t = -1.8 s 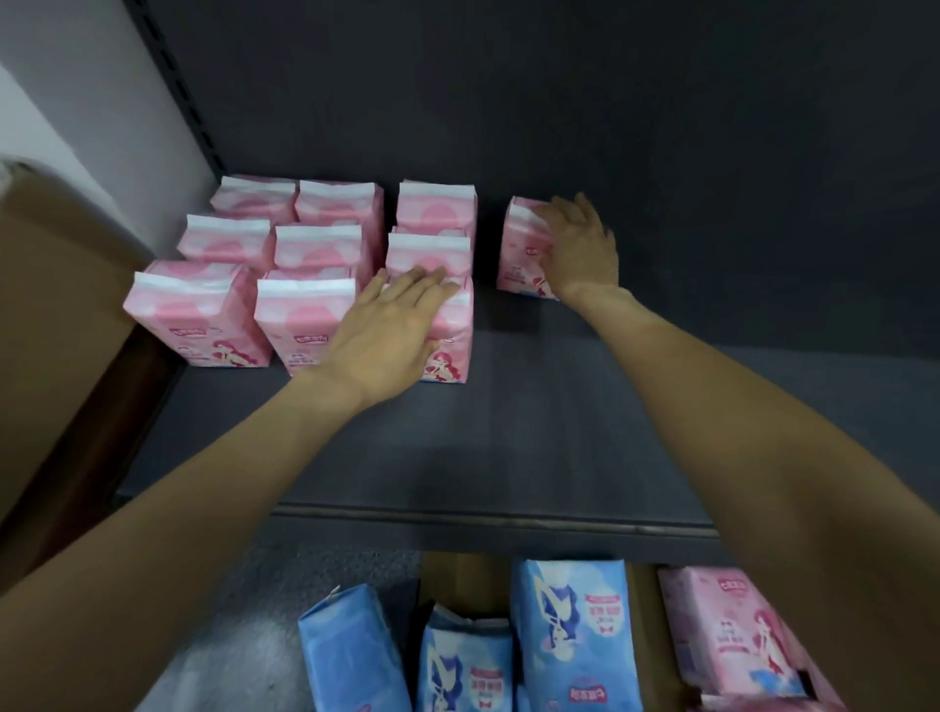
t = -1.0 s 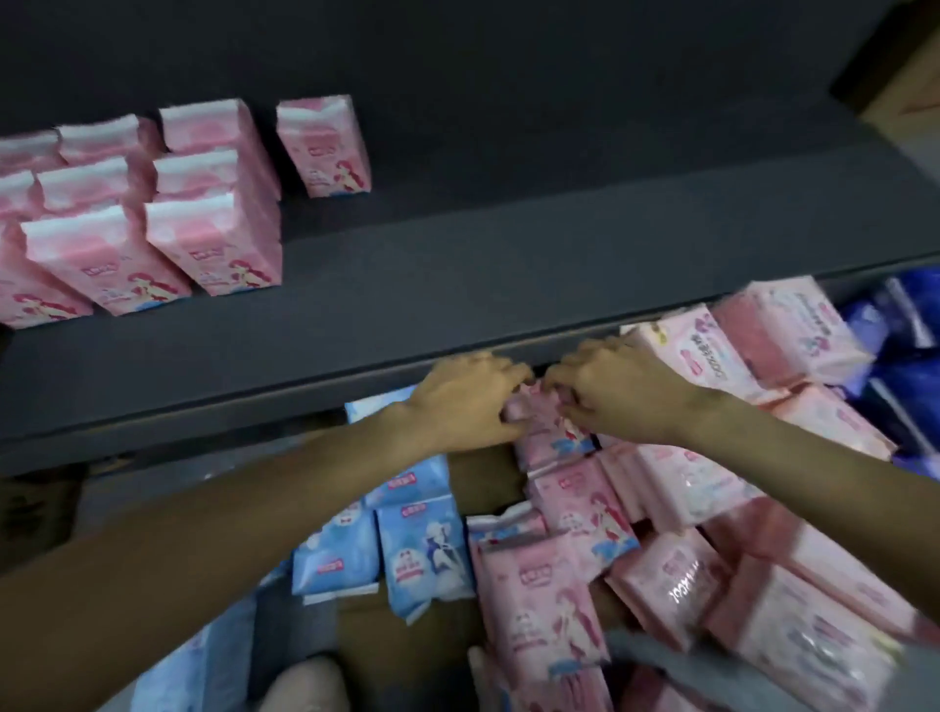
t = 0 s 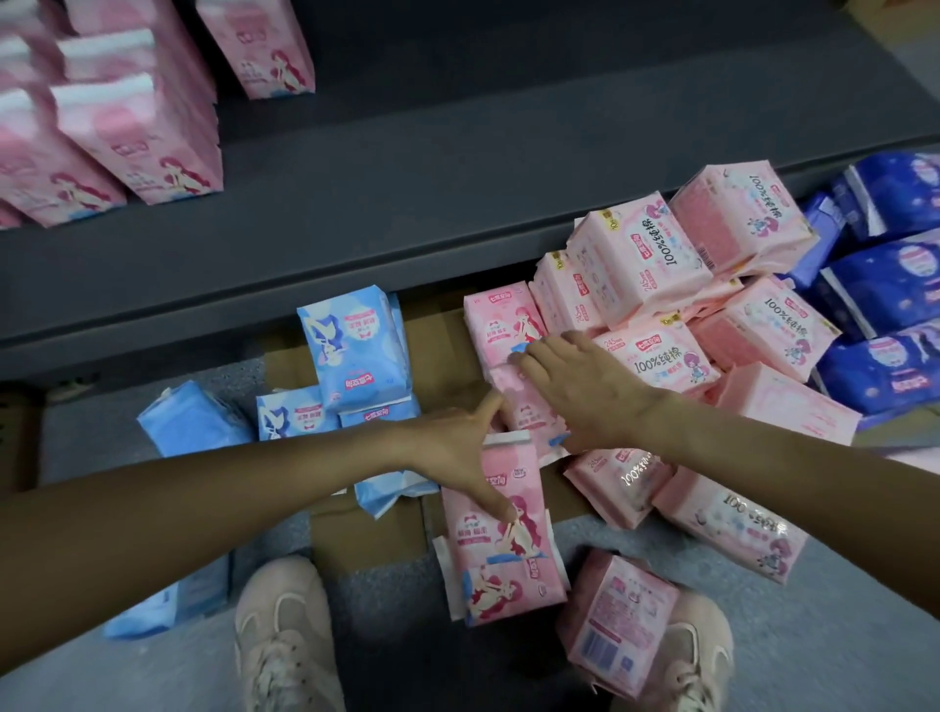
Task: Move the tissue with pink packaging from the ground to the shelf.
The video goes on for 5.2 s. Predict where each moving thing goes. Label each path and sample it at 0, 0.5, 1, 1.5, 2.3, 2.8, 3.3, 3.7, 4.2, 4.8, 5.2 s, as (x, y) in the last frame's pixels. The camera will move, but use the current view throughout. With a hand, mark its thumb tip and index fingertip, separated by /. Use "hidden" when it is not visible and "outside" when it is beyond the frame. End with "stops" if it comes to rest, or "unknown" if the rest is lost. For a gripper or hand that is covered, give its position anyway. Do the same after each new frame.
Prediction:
pink mermaid tissue pack: (495, 499) (326, 121) (256, 54) (242, 31) stops
pink mermaid tissue pack: (527, 411) (500, 178) (291, 83) (234, 117) (248, 96) stops
pink mermaid tissue pack: (494, 463) (494, 463) (494, 463) (494, 463) (494, 463) (486, 474) (492, 488) (452, 435) (177, 220) (166, 188) (145, 188)
pink mermaid tissue pack: (504, 323) (504, 323) (504, 323) (504, 323) (504, 323) (488, 345) (495, 374) (523, 402) (317, 197) (252, 165) (271, 159)
left hand: (520, 513)/(515, 423) (349, 168)/(315, 57) (256, 67)/outside (221, 20)/(242, 31) (465, 341)/(483, 332) (511, 490)/(484, 411) (512, 512)/(500, 421) (471, 460)/(467, 361) (191, 242)/(143, 139) (176, 211)/(138, 121) (183, 210)/(136, 117)
right hand: (553, 443)/(523, 353) (493, 253)/(541, 118) (324, 170)/(288, 47) (293, 151)/(245, 90) (523, 359)/(500, 333) (518, 376)/(474, 330) (528, 392)/(473, 329) (529, 405)/(480, 355) (325, 255)/(311, 122) (252, 187)/(219, 96) (289, 206)/(255, 101)

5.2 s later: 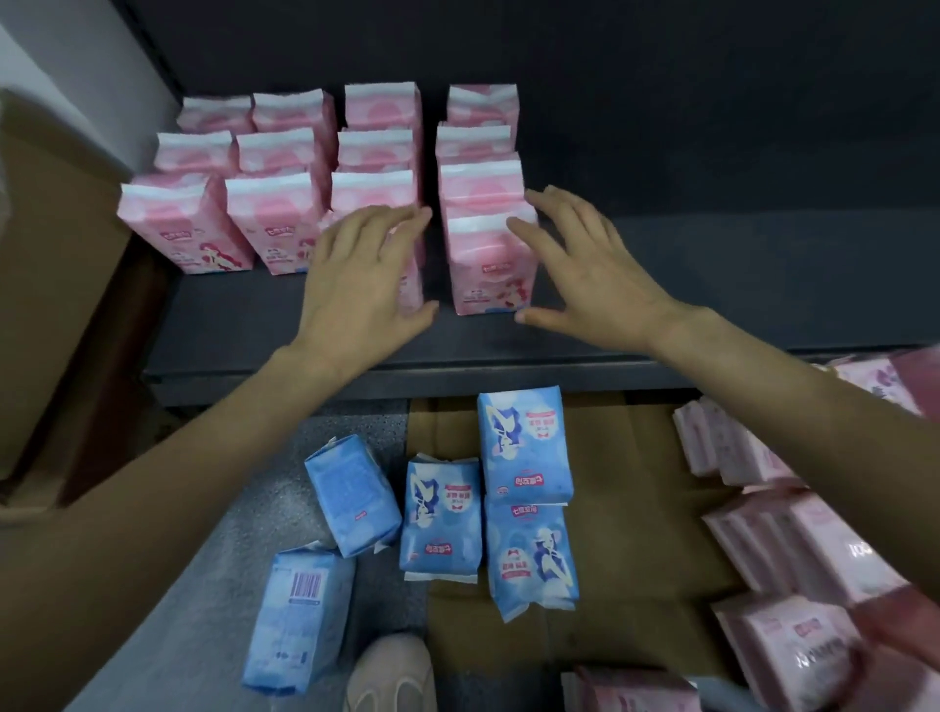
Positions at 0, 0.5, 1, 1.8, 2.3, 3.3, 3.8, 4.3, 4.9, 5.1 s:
pink mermaid tissue pack: (632, 691) (632, 691) outside (608, 428) (375, 343) (107, 243) (184, 275) (166, 277) (177, 269) (163, 269)
pink mermaid tissue pack: outside outside outside (792, 461) (495, 319) (199, 234) (265, 276) stops
left hand: (429, 299)/(418, 218) (705, 559)/(706, 533) outside/(698, 671) (636, 412)/(608, 375) (358, 405)/(331, 287) (119, 289)/(45, 271) (200, 312)/(114, 268) (180, 304)/(97, 258) (174, 262)/(142, 242) (187, 282)/(129, 246)
right hand: (519, 311)/(517, 218) (739, 609)/(731, 596) outside (739, 474)/(770, 418) (488, 367)/(527, 292) (191, 245)/(192, 128) (271, 298)/(257, 224) (262, 283)/(256, 219) (262, 278)/(262, 220) (265, 288)/(261, 217)

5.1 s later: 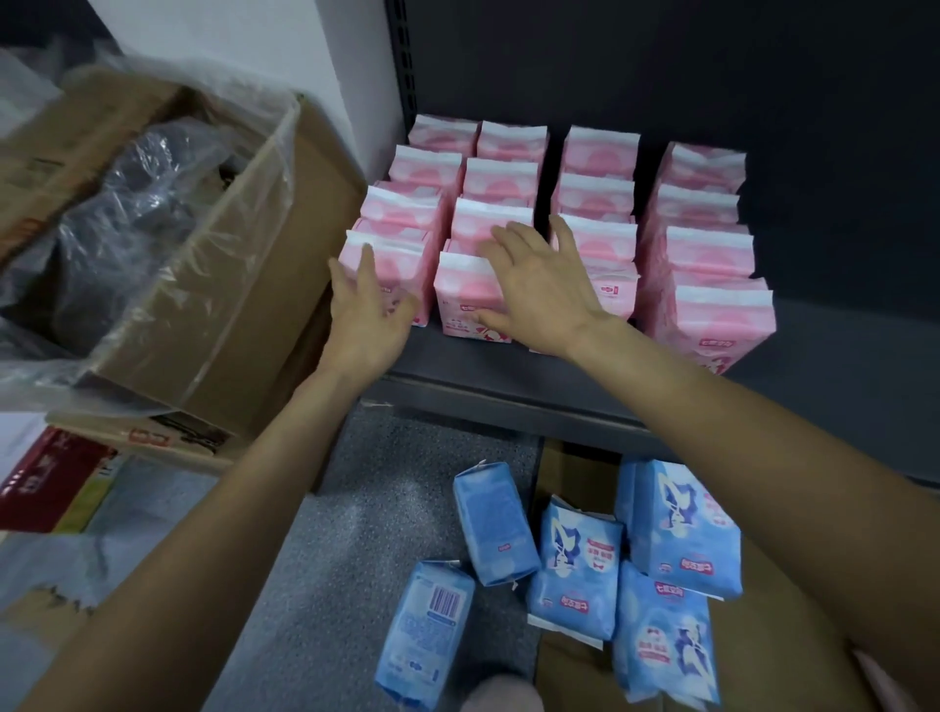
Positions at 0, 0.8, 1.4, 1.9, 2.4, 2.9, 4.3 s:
pale pink cotton tissue pack: outside outside outside outside outside outside (838, 286)
left hand: (414, 290)/(368, 246) (722, 550)/(660, 449) (874, 557)/(879, 491) outside outside outside (832, 315)/(856, 277)
right hand: (478, 309)/(487, 241) (726, 545)/(737, 510) outside outside outside outside outside

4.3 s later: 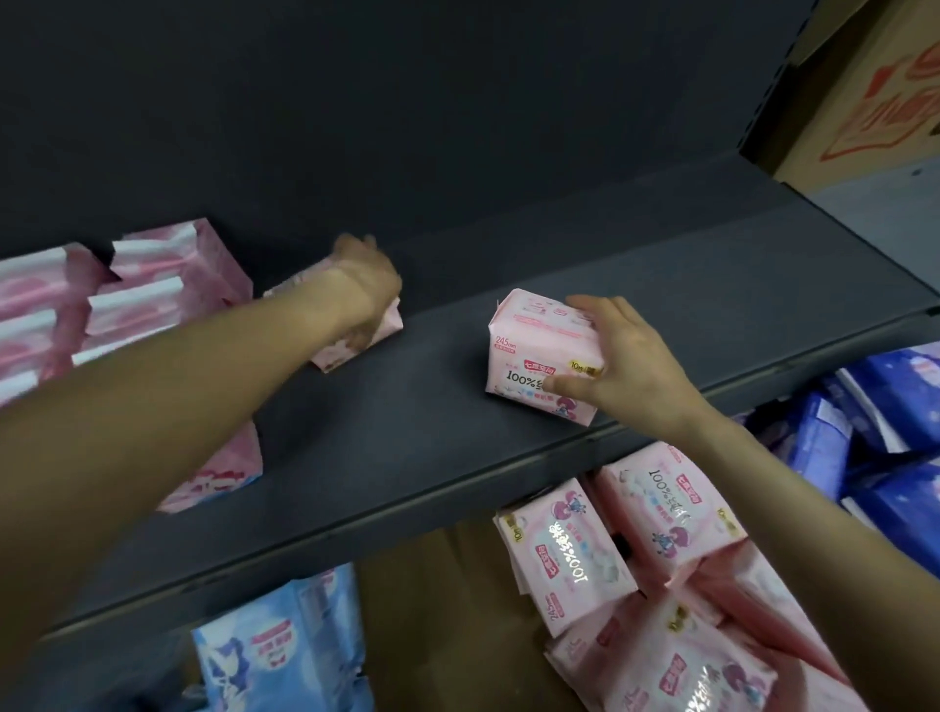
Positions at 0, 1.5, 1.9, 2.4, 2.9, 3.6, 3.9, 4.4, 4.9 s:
pale pink cotton tissue pack: (345, 316) (302, 227) stops
pale pink cotton tissue pack: (546, 355) (314, 280) stops
pale pink cotton tissue pack: (567, 555) (567, 555) (575, 548) (571, 569) (503, 509) (443, 413) (362, 332) (323, 331) (323, 316)
pale pink cotton tissue pack: (668, 506) (668, 506) (645, 479) (629, 488) (643, 501) (565, 404) (553, 383) (409, 388) (343, 395)
left hand: (362, 342)/(379, 291) (378, 269)/(378, 232) (601, 567)/(588, 462) (608, 623)/(565, 509) (535, 532)/(505, 421) (435, 455)/(428, 327) (349, 362)/(344, 276) (312, 359)/(295, 282) (298, 328)/(303, 298)
right hand: (541, 382)/(563, 295) (426, 320)/(421, 284) (660, 490)/(671, 443) (616, 544)/(684, 490) (643, 537)/(671, 464) (557, 448)/(602, 348) (548, 422)/(573, 329) (427, 413)/(410, 332) (368, 416)/(355, 341)

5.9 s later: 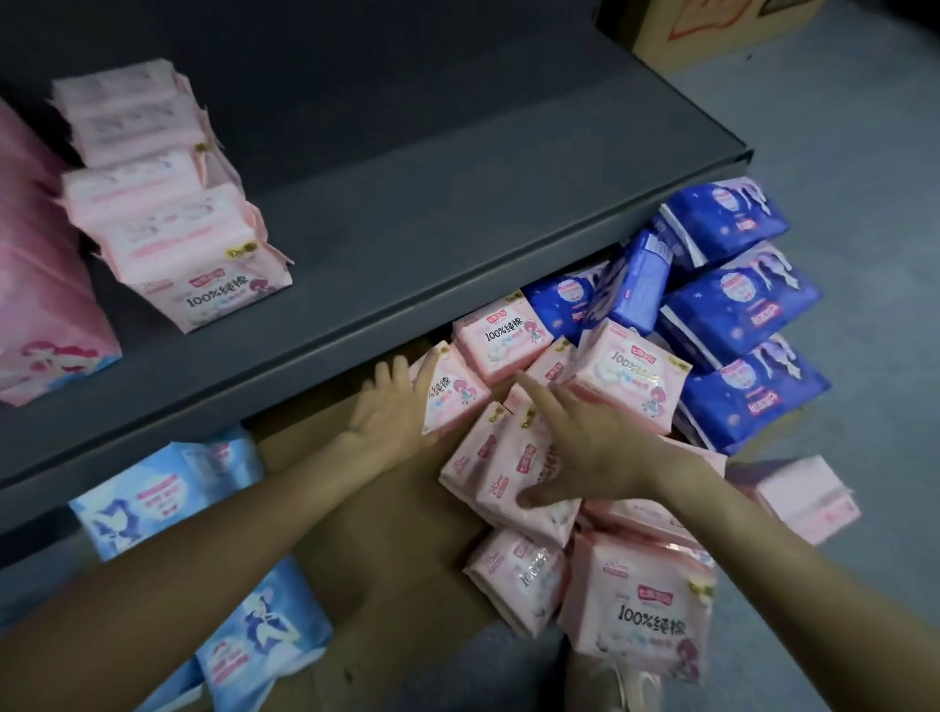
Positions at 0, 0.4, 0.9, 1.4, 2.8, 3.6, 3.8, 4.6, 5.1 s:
pale pink cotton tissue pack: (448, 389) (429, 413) (415, 433) (346, 222) (237, 48) (238, 55) stops
pale pink cotton tissue pack: (532, 470) (528, 469) (494, 393) (533, 242) (284, 112) (275, 95) stops
pale pink cotton tissue pack: (476, 452) (476, 452) (476, 452) (476, 452) (476, 452) (504, 457) (467, 439) (445, 445) (324, 152)
pale pink cotton tissue pack: (629, 374) (629, 374) (629, 374) (629, 374) hidden (601, 371) (580, 367) (521, 393) (504, 226)
left hand: (451, 426)/(430, 342) (428, 466)/(398, 388) (424, 454)/(403, 375) (357, 201)/(308, 132) (261, 92)/(261, 54) (521, 490)/(500, 388) (471, 474)/(458, 380) (449, 476)/(424, 408) (333, 204)/(285, 93)
right hand: (515, 501)/(513, 367) (498, 500)/(486, 395) (489, 413)/(497, 309) (545, 249)/(559, 184) (323, 122)/(331, 62) (584, 410)/(618, 319) (564, 411)/(588, 314) (520, 406)/(537, 349) (516, 266)/(545, 150)

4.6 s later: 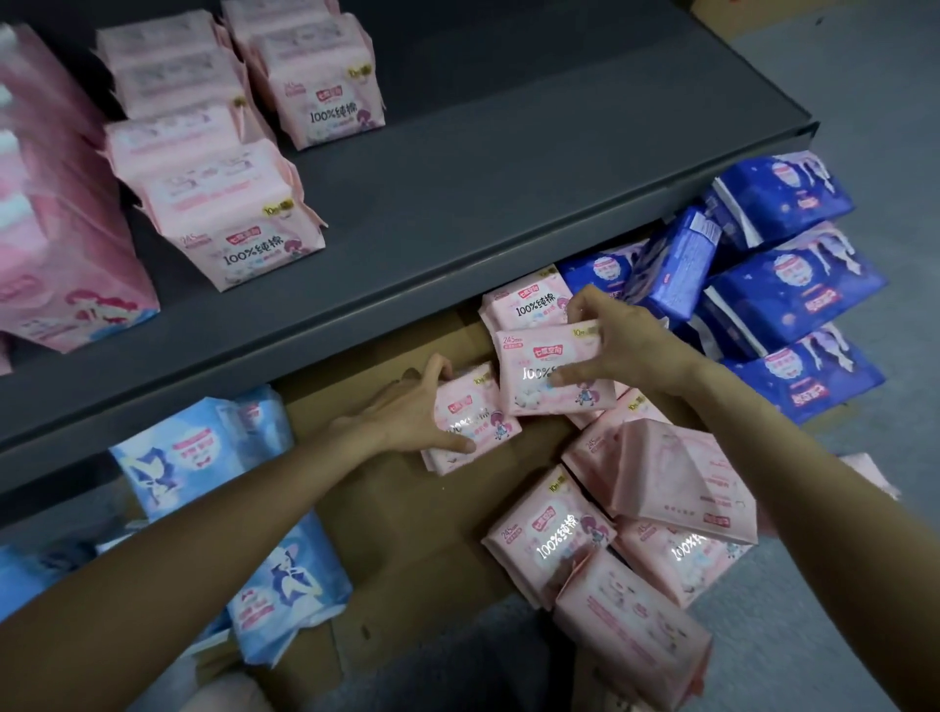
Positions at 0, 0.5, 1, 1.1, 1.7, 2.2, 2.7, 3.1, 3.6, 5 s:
pale pink cotton tissue pack: (470, 418) (371, 111) (338, 91) (333, 90) (330, 81) stops
pale pink cotton tissue pack: (554, 368) (551, 191) (385, 148) (369, 156) (359, 163) stops
pale pink cotton tissue pack: (527, 302) (527, 302) (527, 302) (527, 302) (527, 302) (542, 304) (525, 315) (534, 311) (548, 337) (443, 269)
pale pink cotton tissue pack: (576, 372) (576, 372) (576, 372) (576, 372) (576, 372) (574, 371) (530, 396) (541, 392) (566, 415) (588, 310)
left hand: (473, 449)/(451, 380) (373, 161)/(329, 39) (324, 133)/(320, 66) (304, 129)/(314, 68) (313, 77)/(321, 56) (533, 337)/(535, 278) (488, 376)/(510, 336) (511, 345)/(522, 310) (545, 366)/(531, 319) (442, 298)/(419, 190)
right hand: (550, 383)/(571, 325) (559, 233)/(597, 109) (407, 191)/(400, 81) (395, 195)/(383, 85) (402, 196)/(398, 95) (573, 365)/(568, 324) (533, 401)/(553, 340) (563, 401)/(546, 331) (571, 414)/(569, 358) (612, 342)/(594, 248)

